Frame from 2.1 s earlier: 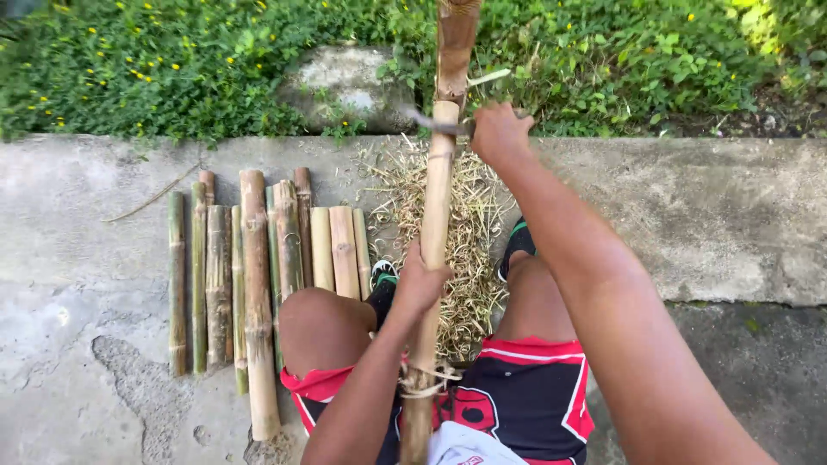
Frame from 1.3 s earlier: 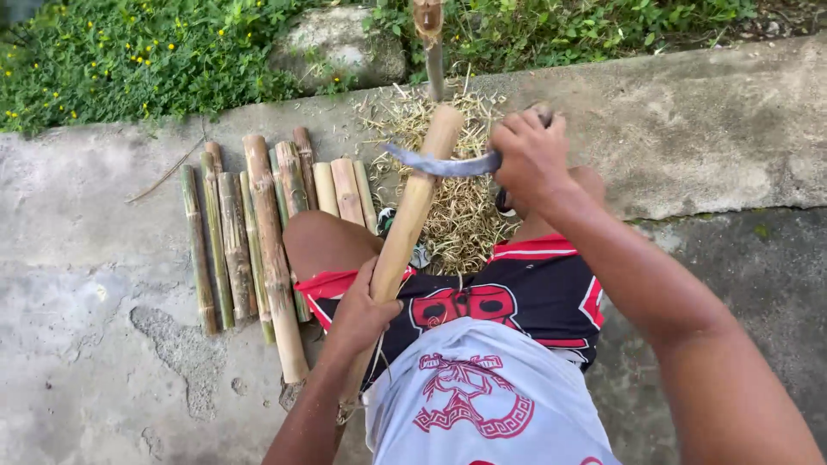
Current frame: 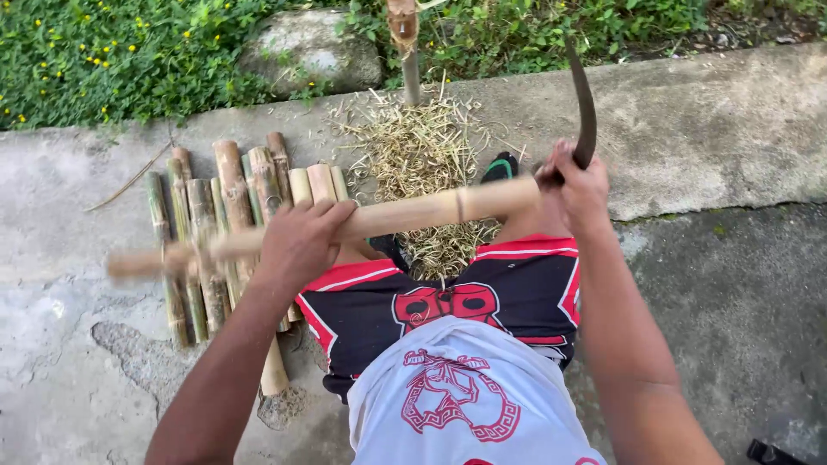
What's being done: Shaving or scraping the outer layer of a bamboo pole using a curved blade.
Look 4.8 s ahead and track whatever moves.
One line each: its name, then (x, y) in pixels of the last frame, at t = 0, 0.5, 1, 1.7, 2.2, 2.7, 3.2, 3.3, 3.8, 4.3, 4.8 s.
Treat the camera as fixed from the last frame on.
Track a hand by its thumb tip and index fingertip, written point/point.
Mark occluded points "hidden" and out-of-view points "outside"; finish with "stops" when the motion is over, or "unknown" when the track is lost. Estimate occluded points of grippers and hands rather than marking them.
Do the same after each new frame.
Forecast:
long shaved bamboo pole: (326, 227) (407, 184) (437, 198) (487, 231) (448, 226) (435, 205) stops
curved blade with black handle: (587, 123) (508, 210) (537, 228) (569, 249) (510, 234) (497, 228) (519, 141) (495, 124) (428, 65) (423, 24) (425, 69)
left hand: (337, 240)/(351, 204) (422, 193)/(428, 188) (417, 116)/(380, 103) (355, 146)/(302, 136) (449, 181)/(441, 182) (446, 181)/(432, 177) (381, 149)/(368, 142) (374, 127)/(367, 121) (387, 61)/(383, 66) (386, 35)/(381, 41) (387, 77)/(381, 83)
right hand: (558, 145)/(552, 162) (486, 266)/(464, 236) (487, 296)/(481, 260) (522, 300)/(514, 278) (462, 284)/(458, 267) (469, 269)/(473, 256) (518, 182)/(512, 175) (504, 153)/(498, 157) (442, 69)/(454, 88) (436, 25)/(453, 48) (438, 71)/(458, 92)

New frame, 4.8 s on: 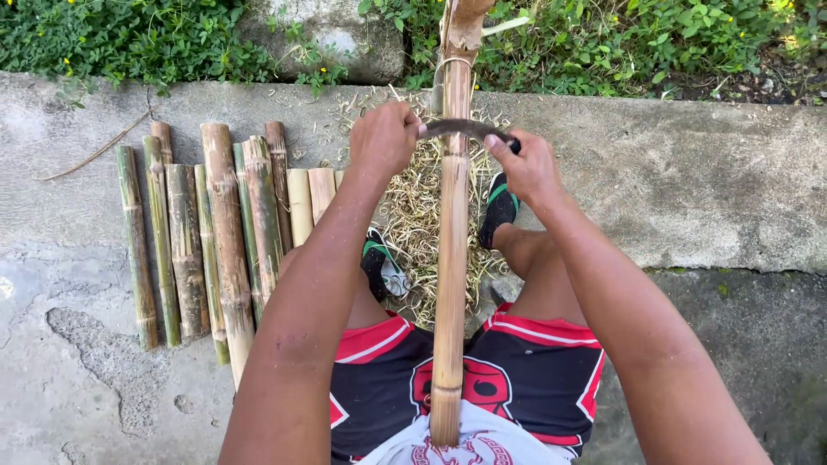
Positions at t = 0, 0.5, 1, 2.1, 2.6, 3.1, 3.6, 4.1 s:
curved blade with black handle: (470, 128) (470, 153) (469, 160) (468, 216) (469, 159) (467, 164) (463, 227) (462, 170)
left hand: (420, 127)/(411, 132) (424, 149)/(414, 154) (424, 142)/(417, 148) (411, 213)/(410, 219) (419, 157)/(414, 160) (422, 165)/(418, 169) (413, 237)/(410, 237) (415, 170)/(413, 173)
right hand: (488, 139)/(505, 162) (487, 164)/(497, 186) (486, 175)/(491, 197) (485, 227)/(501, 245) (483, 175)/(503, 188) (486, 179)/(507, 198) (480, 233)/(504, 246) (477, 182)/(504, 194)

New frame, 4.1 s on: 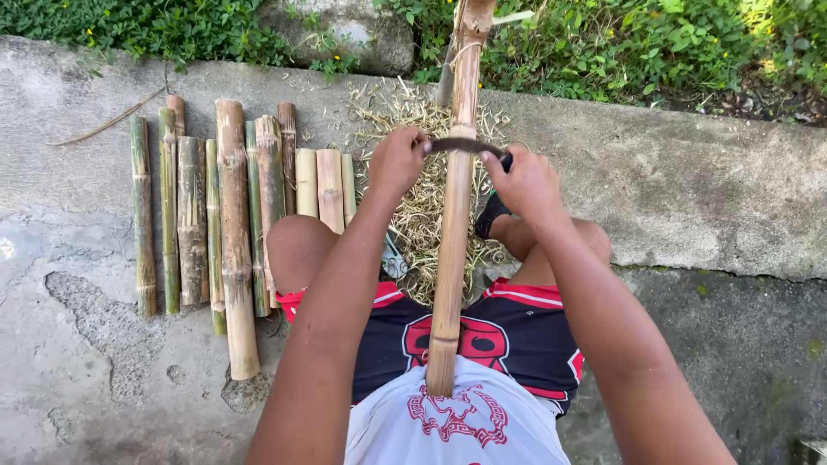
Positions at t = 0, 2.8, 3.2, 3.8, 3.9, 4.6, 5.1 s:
curved blade with black handle: (470, 145) (487, 196) (491, 195) (519, 165) (522, 164) (481, 135) (478, 171)
right hand: (484, 155)/(507, 170) (503, 227)/(495, 245) (505, 226)/(495, 244) (526, 201)/(514, 218) (530, 199)/(516, 217) (491, 151)/(491, 172) (489, 188)/(489, 201)

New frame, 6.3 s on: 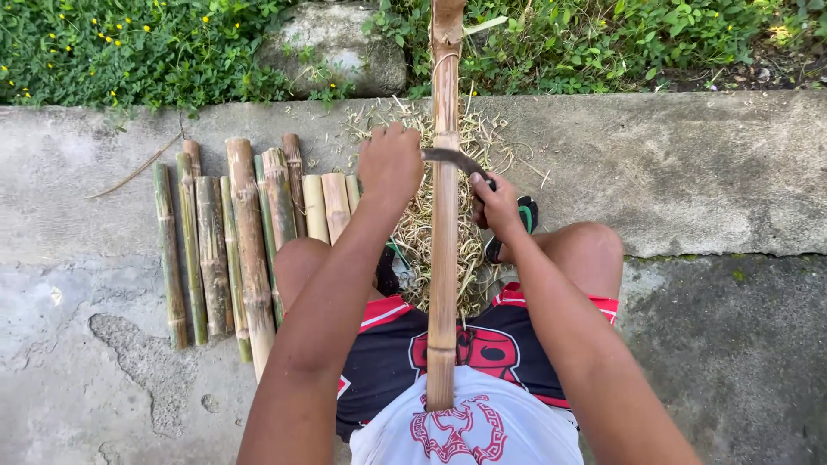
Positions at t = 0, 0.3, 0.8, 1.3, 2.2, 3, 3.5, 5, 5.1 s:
curved blade with black handle: (463, 160) (464, 159) (454, 128) (454, 63) (454, 65) (455, 153) (458, 70) (461, 175) (461, 186)
left hand: (417, 152)/(413, 150) (419, 150)/(411, 148) (415, 131)/(399, 134) (418, 64)/(406, 67) (419, 71)/(408, 75) (409, 166)/(407, 175) (418, 60)/(412, 55) (421, 183)/(407, 191) (422, 198)/(409, 206)
right hand: (472, 177)/(476, 193) (472, 177)/(475, 195) (465, 139)/(482, 158) (467, 74)/(484, 94) (466, 74)/(487, 93) (466, 151)/(487, 162) (467, 83)/(473, 104) (473, 173)/(495, 186) (476, 185)/(499, 195)

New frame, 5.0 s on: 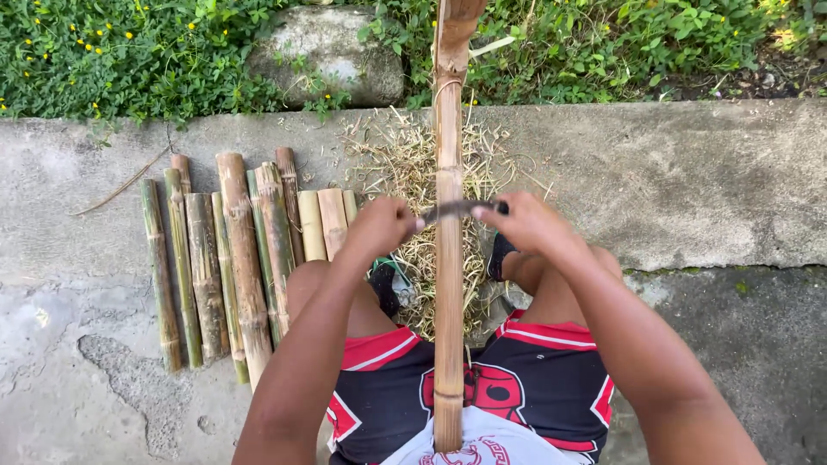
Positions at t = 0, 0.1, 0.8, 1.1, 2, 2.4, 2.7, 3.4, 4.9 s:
curved blade with black handle: (463, 207) (463, 218) (474, 252) (466, 164) (465, 155) (469, 102) (471, 98) (462, 190) (459, 163)
left hand: (421, 216)/(406, 223) (422, 232)/(409, 239) (430, 287)/(412, 277) (462, 297)/(460, 296) (438, 194)/(419, 168) (435, 97)/(425, 86) (432, 95)/(422, 96) (418, 194)/(412, 199) (417, 165)/(413, 168)
right hand: (476, 206)/(499, 218) (478, 219)/(503, 228) (502, 266)/(511, 276) (493, 183)/(500, 205) (481, 168)/(494, 189) (479, 113)/(487, 134) (481, 108)/(491, 129) (476, 199)/(495, 218) (470, 167)/(495, 185)

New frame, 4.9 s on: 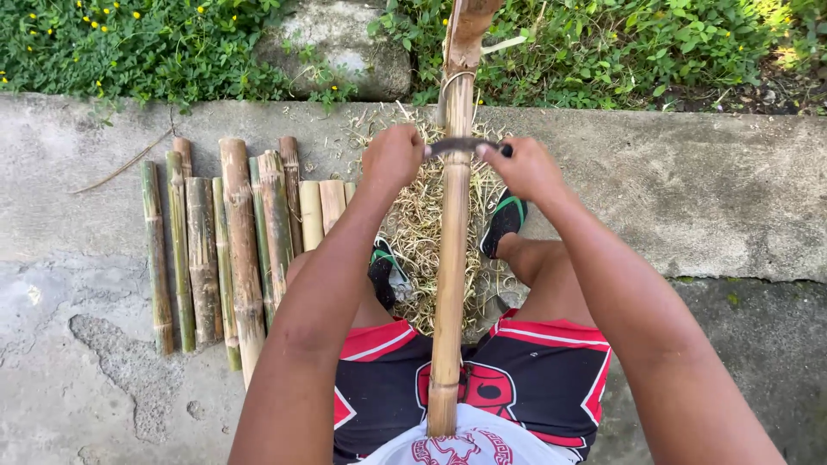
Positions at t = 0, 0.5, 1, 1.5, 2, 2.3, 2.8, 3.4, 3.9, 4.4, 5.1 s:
curved blade with black handle: (468, 143) (460, 200) (469, 77) (467, 143) (473, 95) (472, 78) (467, 198) (473, 81) (471, 134) (469, 116) (463, 208)
left hand: (423, 144)/(418, 147) (416, 205)/(411, 208) (431, 71)/(419, 69) (424, 135)/(414, 138) (430, 94)/(421, 95) (429, 82)/(420, 86) (421, 193)/(415, 200) (433, 66)/(430, 60) (432, 128)/(428, 123) (433, 111)/(421, 106) (422, 215)/(414, 219)
right hand: (479, 149)/(504, 169) (474, 206)/(490, 218) (479, 85)/(489, 106) (479, 152)/(494, 173) (483, 107)/(501, 128) (481, 88)/(502, 107) (481, 195)/(499, 207) (483, 89)/(487, 109) (480, 145)/(482, 163) (478, 126)/(487, 144) (474, 212)/(484, 219)

